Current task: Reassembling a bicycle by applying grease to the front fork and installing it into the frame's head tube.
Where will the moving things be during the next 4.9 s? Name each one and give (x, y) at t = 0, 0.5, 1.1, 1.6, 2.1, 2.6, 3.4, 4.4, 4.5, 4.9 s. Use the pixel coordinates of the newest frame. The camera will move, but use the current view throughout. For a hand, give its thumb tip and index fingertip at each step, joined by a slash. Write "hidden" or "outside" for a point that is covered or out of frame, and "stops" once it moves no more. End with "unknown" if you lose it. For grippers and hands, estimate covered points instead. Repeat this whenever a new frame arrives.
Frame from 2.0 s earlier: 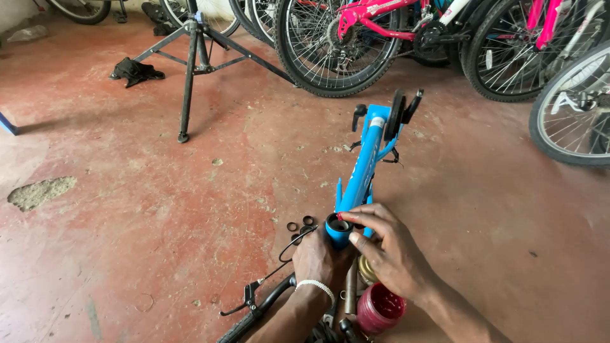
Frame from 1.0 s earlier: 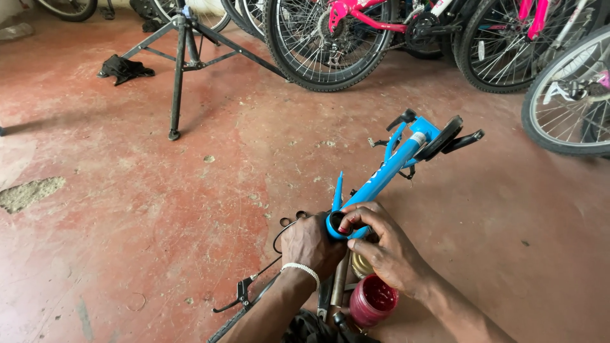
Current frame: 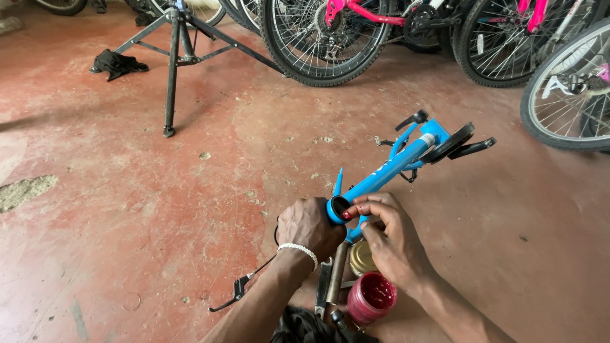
blue bicycle frame: (395, 165) (396, 166) (396, 168) (392, 165) (389, 163) (385, 161) (383, 158) stops
left hand: (333, 228)/(326, 228) (331, 224)/(323, 229) (331, 224)/(322, 230) (333, 226)/(320, 229) (325, 225)/(318, 228) (332, 229)/(319, 234) (325, 223)/(316, 229) (337, 218)/(320, 231) (327, 223)/(318, 231) (335, 215)/(322, 226)
right hand: (365, 225)/(349, 219) (378, 224)/(351, 203) (377, 225)/(346, 208) (348, 245)/(327, 218) (331, 241)/(331, 207) (345, 240)/(335, 201) (357, 228)/(335, 213) (363, 227)/(336, 214) (366, 215)/(347, 221) (358, 225)/(331, 215)

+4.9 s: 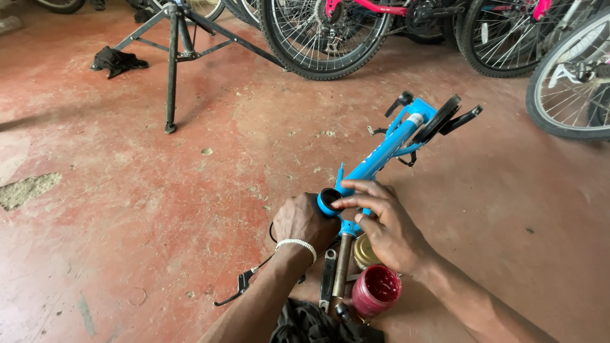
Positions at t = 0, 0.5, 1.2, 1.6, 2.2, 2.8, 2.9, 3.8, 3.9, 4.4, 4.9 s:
blue bicycle frame: (386, 150) (381, 149) (378, 151) (381, 148) (377, 146) (362, 149) (359, 148) (371, 144) (367, 143) (369, 144) (372, 142)
metal headset bearing ring: hidden hidden hidden (317, 208) (319, 213) (350, 223) (350, 224) (359, 219) (357, 219) (359, 220) (364, 214)
left hand: (337, 211)/(324, 221) (337, 229)/(331, 238) (356, 266)/(343, 255) (312, 200)/(326, 187) (312, 203)/(313, 204) (349, 218)/(348, 214) (346, 220)/(346, 216) (366, 206)/(362, 233) (360, 204)/(363, 230) (352, 207)/(354, 229) (359, 210)/(361, 229)
right hand: (360, 220)/(332, 210) (355, 183)/(381, 172) (350, 170)/(362, 181) (357, 165)/(358, 179) (356, 162)/(356, 178) (343, 167)/(361, 175) (340, 168)/(363, 175) (350, 160)/(365, 172) (347, 161)/(362, 171) (347, 159)/(353, 171) (350, 156)/(353, 169)

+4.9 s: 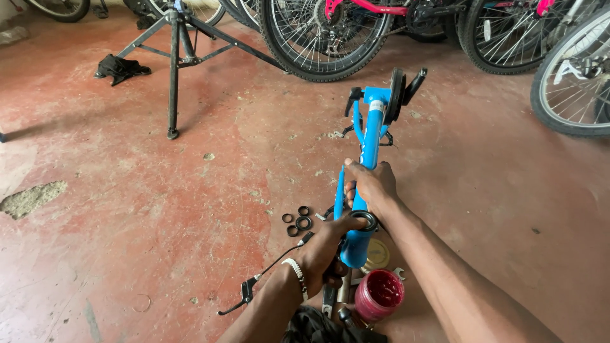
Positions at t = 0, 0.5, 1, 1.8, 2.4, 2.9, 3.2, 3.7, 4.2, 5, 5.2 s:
blue bicycle frame: (371, 148) (375, 150) (369, 149) (371, 149) (358, 148) (331, 157) (310, 163) (295, 170) (287, 174) stops
metal headset bearing ring: (363, 221) (366, 222) (361, 228) (362, 223) (349, 225) (318, 236) (298, 241) (280, 239) (273, 236) hidden hidden
left hand: (357, 217)/(360, 237) (363, 220)/(362, 234) (359, 218)/(361, 238) (364, 247)/(356, 212) (374, 242)/(333, 216) (341, 250)/(335, 250) (324, 249)/(322, 252) (308, 241)/(305, 243) (303, 236)/(301, 244) (300, 231)/(296, 241) (294, 217)/(292, 236)
right hand: (349, 162)/(352, 174) (354, 163)/(354, 175) (347, 165)/(349, 181) (349, 163)/(351, 177) (337, 167)/(342, 178) (311, 179)/(319, 181) (292, 188)/(319, 174) (282, 193)/(313, 170) (281, 196)/(312, 169) (311, 232)/(341, 220) (315, 228)/(339, 217)

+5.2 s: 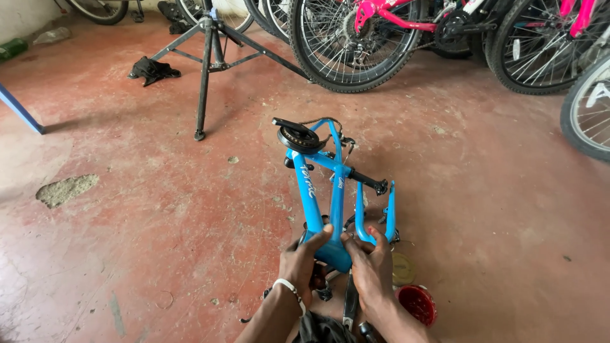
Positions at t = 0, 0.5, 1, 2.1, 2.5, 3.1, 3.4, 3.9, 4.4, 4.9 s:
blue bicycle frame: (322, 185) (312, 182) (292, 172) (293, 173) stops
left hand: (328, 226)/(322, 244) (283, 207)/(315, 229) (264, 210)/(302, 205) (277, 215)/(282, 232) (306, 206)/(290, 236) (295, 211)/(284, 231) (293, 213)/(284, 230) (295, 213)/(284, 230) (310, 208)/(292, 226) (307, 211)/(290, 232)
right hand: (346, 238)/(368, 228) (342, 250)/(367, 222) (311, 241)/(343, 222) (311, 213)/(322, 186) (313, 214)/(318, 183) (309, 214)/(310, 181) (315, 211)/(313, 178) (313, 212)/(306, 192) (319, 215)/(327, 197) (313, 214)/(326, 197)

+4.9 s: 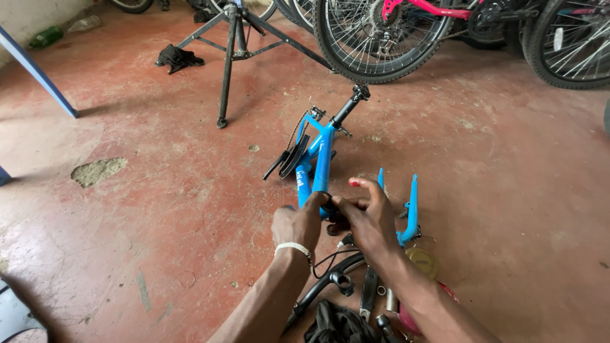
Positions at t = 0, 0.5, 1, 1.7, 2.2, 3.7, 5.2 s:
left hand: (328, 196)/(309, 216) (318, 189)/(314, 218) (317, 186)/(312, 215) (291, 189)/(299, 211) (295, 195)/(301, 215) (292, 202)/(296, 214) (288, 209)/(293, 217)
right hand: (334, 198)/(347, 182) (346, 221)/(340, 196) (332, 243)/(324, 203) (349, 219)/(333, 196) (336, 227)/(321, 202) (341, 228)/(321, 189) (343, 220)/(328, 210)

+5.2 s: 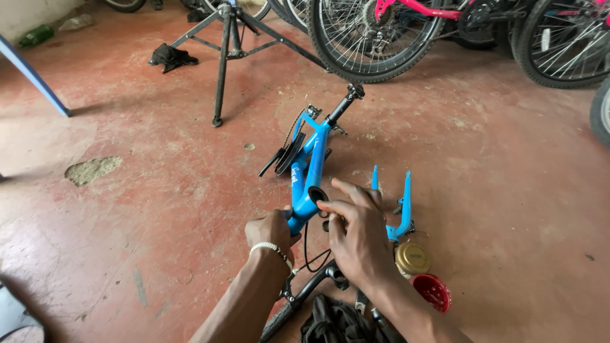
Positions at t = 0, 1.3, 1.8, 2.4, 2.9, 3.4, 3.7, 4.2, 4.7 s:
blue bicycle frame: (313, 159) (308, 163) (309, 165) (308, 169) (305, 177) (299, 177) (296, 173) (292, 179) (288, 183)
blue front fork: (393, 232) (393, 232) (393, 232) (393, 232) (390, 234) (391, 211) (394, 219) (396, 223) (391, 245)
left hand: (282, 209)/(287, 216) (271, 221)/(288, 227) (269, 232)/(283, 241) (266, 235)/(285, 244) (255, 241)/(275, 255) (262, 247)/(274, 258) (250, 241)/(263, 259) (241, 252)/(246, 259) (232, 267)/(236, 272)
right hand: (336, 218)/(322, 208) (332, 340)/(324, 340) outside/(341, 340) (369, 300)/(382, 284) (381, 281)/(392, 260) (380, 239)/(383, 251) (389, 264)/(388, 272) (393, 285)/(388, 279) (395, 306)/(390, 300)

